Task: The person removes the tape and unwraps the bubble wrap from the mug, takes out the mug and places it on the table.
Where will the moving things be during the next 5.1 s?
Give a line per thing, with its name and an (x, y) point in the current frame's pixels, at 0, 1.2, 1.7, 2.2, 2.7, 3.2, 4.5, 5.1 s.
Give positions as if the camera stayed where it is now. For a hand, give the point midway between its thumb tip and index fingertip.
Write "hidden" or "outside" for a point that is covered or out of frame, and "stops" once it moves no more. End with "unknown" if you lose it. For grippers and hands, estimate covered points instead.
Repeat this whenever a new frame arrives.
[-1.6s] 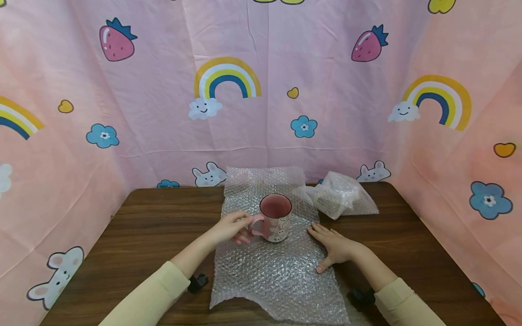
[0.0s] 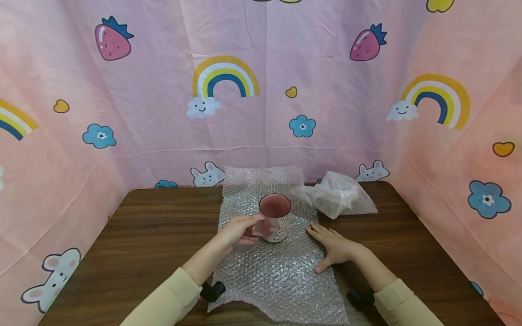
pink patterned mug: (275, 218) (264, 210) (257, 207) (244, 205) (231, 202) (215, 199) (190, 200) (190, 202)
left hand: (248, 225) (238, 220) (230, 217) (219, 215) (205, 213) (189, 211) (167, 210) (168, 211)

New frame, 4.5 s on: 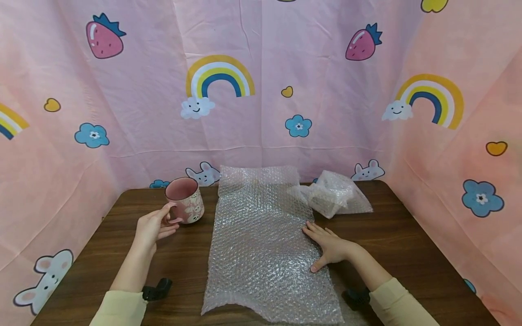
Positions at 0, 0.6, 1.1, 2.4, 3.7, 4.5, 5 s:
left hand: (162, 211) (162, 212) (164, 212) (158, 206) (241, 198) (282, 189) (295, 186)

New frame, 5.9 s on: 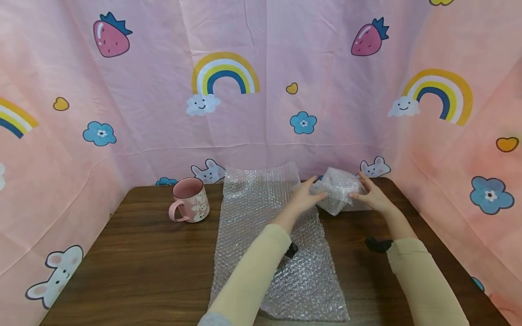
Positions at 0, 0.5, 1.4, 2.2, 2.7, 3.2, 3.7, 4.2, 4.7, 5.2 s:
bubble-wrapped pale mug: (338, 191) (339, 192) (339, 193) (340, 190) (344, 184) (347, 179) (347, 175) (338, 174) (328, 179) (314, 182)
left hand: (313, 183) (314, 188) (313, 189) (315, 187) (319, 182) (319, 177) (319, 174) (311, 175) (300, 178) (285, 182)
right hand: (346, 183) (345, 186) (343, 187) (344, 185) (349, 179) (351, 174) (352, 171) (343, 171) (334, 175) (319, 177)

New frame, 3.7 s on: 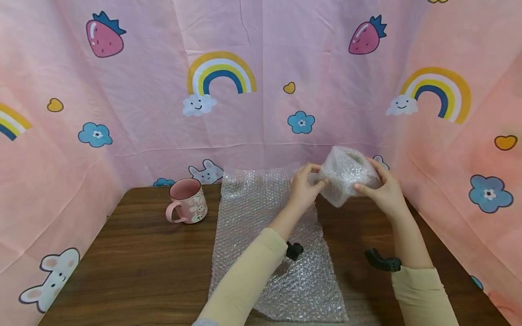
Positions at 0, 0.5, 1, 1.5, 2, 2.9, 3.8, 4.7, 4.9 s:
bubble-wrapped pale mug: (345, 175) (336, 174) (326, 179) (312, 182) (298, 189) (279, 202) (276, 209) stops
left hand: (317, 174) (309, 175) (297, 178) (283, 182) (270, 190) (252, 202) (250, 210) stops
right hand: (350, 171) (342, 171) (332, 175) (317, 177) (303, 184) (282, 197) (279, 203) stops

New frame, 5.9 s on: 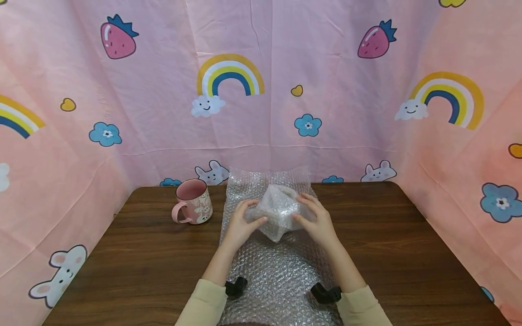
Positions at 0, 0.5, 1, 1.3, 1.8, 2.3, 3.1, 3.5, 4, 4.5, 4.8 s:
left hand: (255, 209) (258, 206) (259, 206) (258, 206) (259, 205) (260, 208) (256, 204) (247, 198) (240, 194) (233, 187) (236, 194)
right hand: (286, 207) (284, 211) (285, 219) (285, 221) (286, 221) (288, 219) (289, 202) (286, 202) (283, 205) (282, 206) (287, 202)

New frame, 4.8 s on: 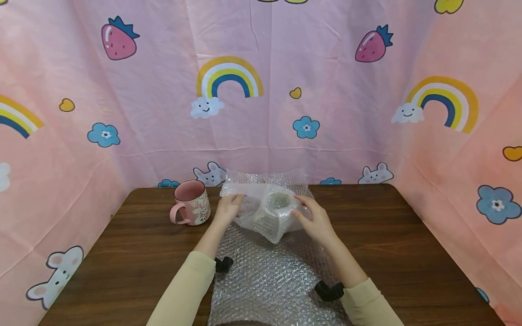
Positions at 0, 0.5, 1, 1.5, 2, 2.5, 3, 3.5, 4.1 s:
left hand: (235, 195) (232, 208) (242, 213) (260, 210) (264, 209) stops
right hand: (285, 203) (285, 201) (285, 200) (285, 198) (286, 191) (288, 183) (296, 177) (304, 186) (303, 197)

